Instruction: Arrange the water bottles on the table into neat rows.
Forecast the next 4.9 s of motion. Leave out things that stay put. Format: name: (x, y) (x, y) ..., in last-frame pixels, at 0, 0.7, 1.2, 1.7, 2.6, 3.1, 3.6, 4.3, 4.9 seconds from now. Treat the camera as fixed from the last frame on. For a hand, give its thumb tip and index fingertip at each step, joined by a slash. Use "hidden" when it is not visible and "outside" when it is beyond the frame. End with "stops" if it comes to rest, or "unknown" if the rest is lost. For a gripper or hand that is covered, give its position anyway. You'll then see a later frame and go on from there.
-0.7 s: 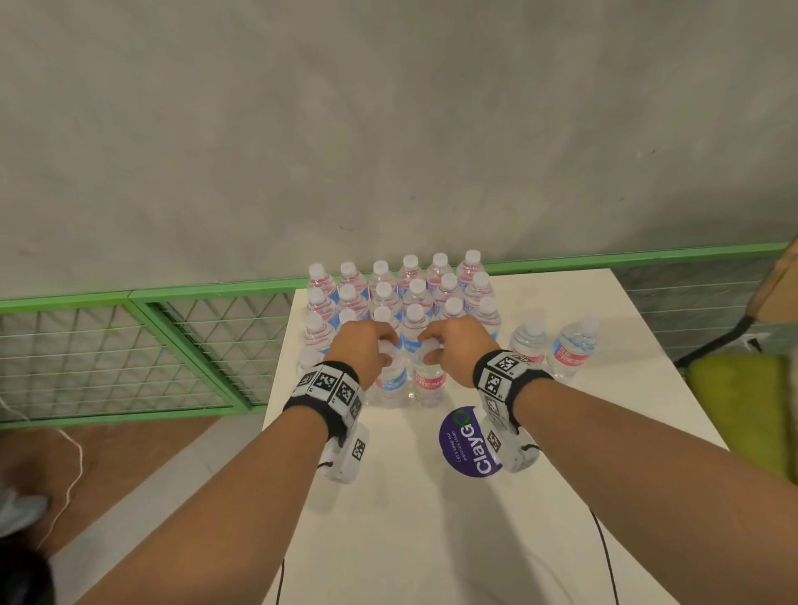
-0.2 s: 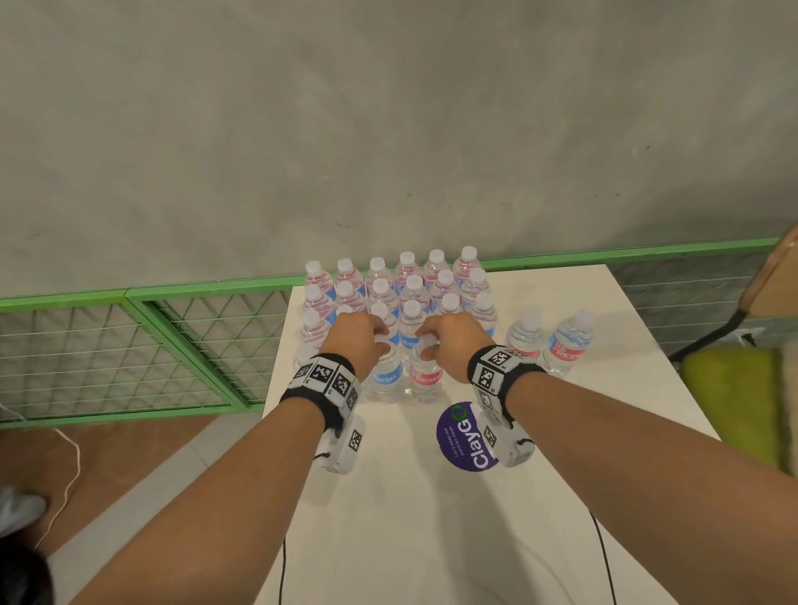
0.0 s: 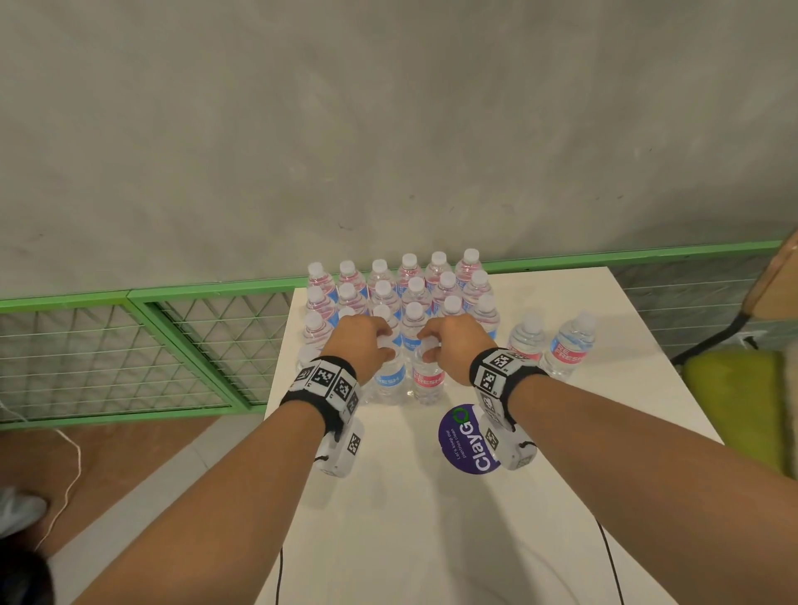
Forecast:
small clear water bottle: (526, 339) (526, 339) (526, 339) (526, 339) (526, 339) (526, 339) (531, 360) (464, 370) (459, 365)
small clear water bottle: (570, 346) (570, 346) (570, 346) (570, 346) (570, 346) (570, 346) (578, 353) (501, 362) (492, 359)
left hand: (391, 347)/(387, 326) (377, 351)/(385, 343) (371, 361)/(380, 335) (346, 368)/(363, 339) (388, 332)/(372, 317) (549, 349)/(526, 307) (539, 350)/(536, 333) (471, 357)/(466, 343) (477, 329)/(451, 326)
right hand: (430, 352)/(422, 335) (414, 358)/(415, 330) (427, 357)/(413, 330) (416, 362)/(423, 338) (451, 338)/(442, 310) (587, 342)/(587, 298) (584, 339)/(579, 321) (505, 349)/(496, 329) (495, 347)/(494, 327)

